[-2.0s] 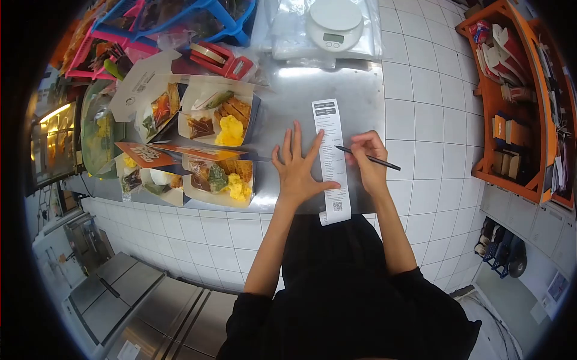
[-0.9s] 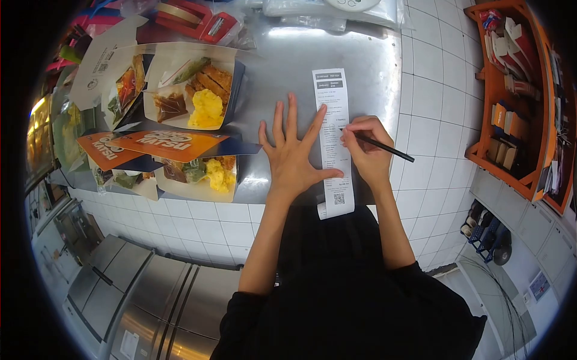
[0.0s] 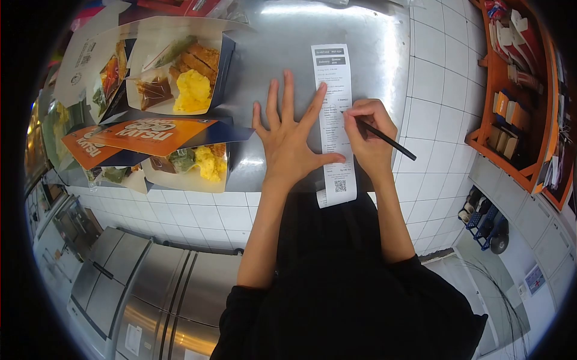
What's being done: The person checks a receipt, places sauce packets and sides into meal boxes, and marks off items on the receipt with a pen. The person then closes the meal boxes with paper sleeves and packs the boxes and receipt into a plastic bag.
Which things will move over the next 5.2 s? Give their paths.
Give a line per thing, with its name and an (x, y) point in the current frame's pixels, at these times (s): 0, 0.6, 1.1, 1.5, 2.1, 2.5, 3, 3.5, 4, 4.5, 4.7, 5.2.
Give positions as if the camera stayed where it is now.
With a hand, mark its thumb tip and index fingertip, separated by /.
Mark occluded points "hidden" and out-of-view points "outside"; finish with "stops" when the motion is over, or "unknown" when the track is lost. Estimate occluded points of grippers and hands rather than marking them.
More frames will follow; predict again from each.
black pen: (380, 135) (383, 140) (384, 142) (380, 145) (377, 146) (380, 148) (363, 147) (364, 125) (368, 150) (367, 155) (376, 156) (378, 151)
right hand: (348, 115)/(353, 113) (351, 121)/(356, 119) (351, 126)/(357, 123) (347, 131)/(353, 128) (345, 132)/(352, 128) (348, 131)/(355, 129) (331, 133)/(335, 131) (330, 112)/(336, 109) (332, 143)/(337, 141) (335, 148)/(339, 146) (342, 144)/(348, 141) (346, 139)/(351, 135)

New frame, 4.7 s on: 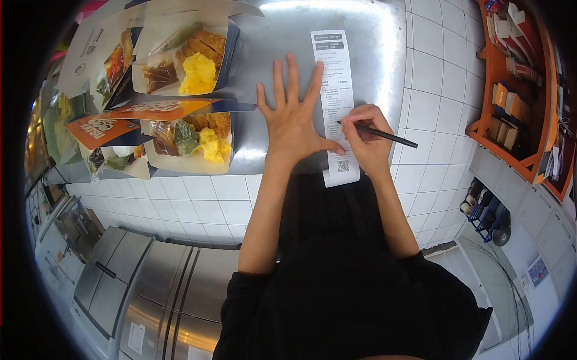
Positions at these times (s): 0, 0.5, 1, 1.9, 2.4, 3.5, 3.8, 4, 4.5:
black pen: (378, 133) (380, 129) (397, 133) (382, 143) (379, 147) (378, 151) (377, 152) (377, 153) (378, 157)
right hand: (345, 123)/(350, 119) (348, 117)/(352, 113) (364, 115)/(372, 106) (355, 127)/(363, 114) (353, 132)/(363, 117) (352, 138)/(356, 128) (352, 137)/(358, 125) (352, 139)/(356, 129) (353, 143)/(356, 134)

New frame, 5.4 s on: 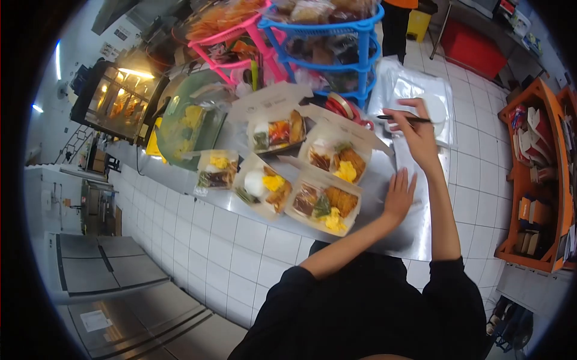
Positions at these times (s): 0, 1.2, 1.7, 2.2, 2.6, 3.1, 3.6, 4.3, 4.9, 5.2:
white paper receipt: (403, 160) (419, 183) stops
orange Mang Katsu meal box: (324, 206) (330, 206) (374, 226) (365, 218) (366, 223) (367, 226) (369, 225) (368, 227) (368, 229) (367, 234)
orange Mang Katsu meal box: (334, 158) (334, 158) (334, 158) (334, 158) (334, 158) (334, 158) (334, 158) (334, 158) (334, 158) (349, 165)
left hand: (408, 193)/(414, 174) (328, 175)/(332, 171) (371, 217)/(372, 210) (351, 222)/(335, 208) (352, 227)/(334, 219) (356, 233)/(338, 211) (351, 243)/(370, 227) (352, 248)/(370, 240) (356, 248)/(371, 240) (363, 215)/(375, 196)
right hand: (397, 114)/(397, 106) (377, 204)/(409, 182) (407, 222)/(409, 209) (395, 212)/(403, 200) (401, 213)/(408, 197) (395, 224)/(400, 205) (386, 245)/(374, 230) (381, 252)/(372, 243) (364, 190)/(378, 164) (377, 174)/(398, 153)

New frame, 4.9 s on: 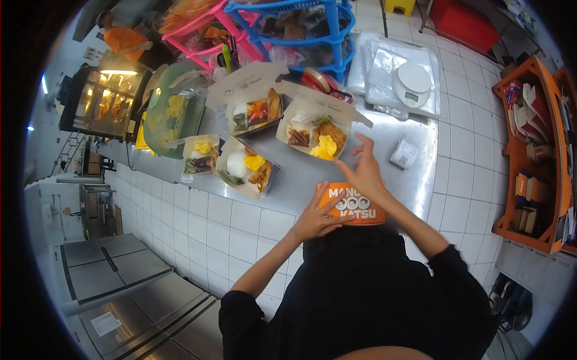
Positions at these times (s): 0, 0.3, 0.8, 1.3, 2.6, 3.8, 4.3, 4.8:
orange Mang Katsu meal box: (352, 204) (350, 216) stops
orange Mang Katsu meal box: (314, 136) (330, 140) (334, 140) (338, 143) (340, 146) (352, 196) stops
orange Mang Katsu meal box: (247, 168) (247, 168) (247, 168) (247, 168) (247, 168) (247, 168) (264, 163) (272, 162)
left hand: (340, 224)/(354, 216) (340, 190)/(350, 170) (322, 142)/(301, 134) (313, 134)/(298, 132) (331, 168)/(334, 140) (221, 136)/(229, 119) (240, 174)/(240, 161) (248, 164)/(242, 143)
right hand: (343, 164)/(356, 136) (358, 147)/(379, 124) (359, 140)/(368, 122) (368, 121)/(379, 105) (360, 164)/(344, 150) (304, 197)/(295, 158) (294, 176)/(279, 160) (296, 152)/(306, 137)

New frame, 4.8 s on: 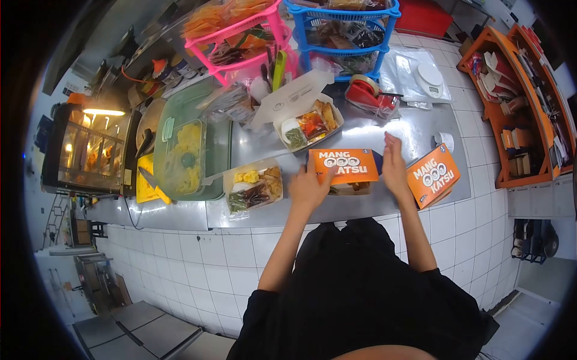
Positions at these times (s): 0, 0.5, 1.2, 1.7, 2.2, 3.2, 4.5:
orange Mang Katsu meal box: (345, 170) (338, 177) (331, 188) (332, 192) (329, 192) (334, 194) (347, 160)
left hand: (337, 173)/(311, 156) (313, 167)/(319, 158) (308, 169)/(306, 164) (321, 174)/(317, 170) (318, 203)/(294, 179) (325, 206)/(306, 180) (323, 184)/(320, 154)
right hand: (385, 149)/(388, 134) (377, 165)/(382, 158) (357, 162)/(357, 166) (357, 173)/(358, 175) (360, 184)/(367, 168) (359, 190)/(361, 171) (367, 172)/(352, 156)

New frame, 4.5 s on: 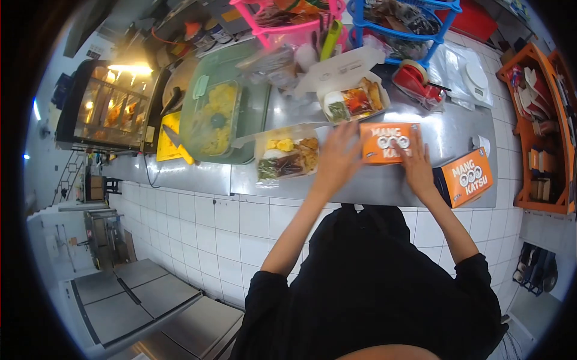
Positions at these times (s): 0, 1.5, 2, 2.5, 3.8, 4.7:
orange Mang Katsu meal box: (389, 144) (400, 136) stops
orange Mang Katsu meal box: (287, 156) (285, 165) (315, 174) (317, 175) (410, 112) (411, 110)
orange Mang Katsu meal box: (353, 101) (353, 101) (353, 101) (353, 101) (350, 103) (300, 164)
left hand: (364, 164)/(368, 132) (285, 177)/(265, 164) (291, 176)/(277, 175) (313, 194)/(290, 164) (336, 110)/(321, 91) (268, 175)/(274, 179)
right hand: (406, 160)/(395, 140) (299, 146)/(301, 126) (335, 156)/(343, 135) (338, 180)/(337, 154) (420, 125)/(438, 94) (320, 141)/(334, 124)

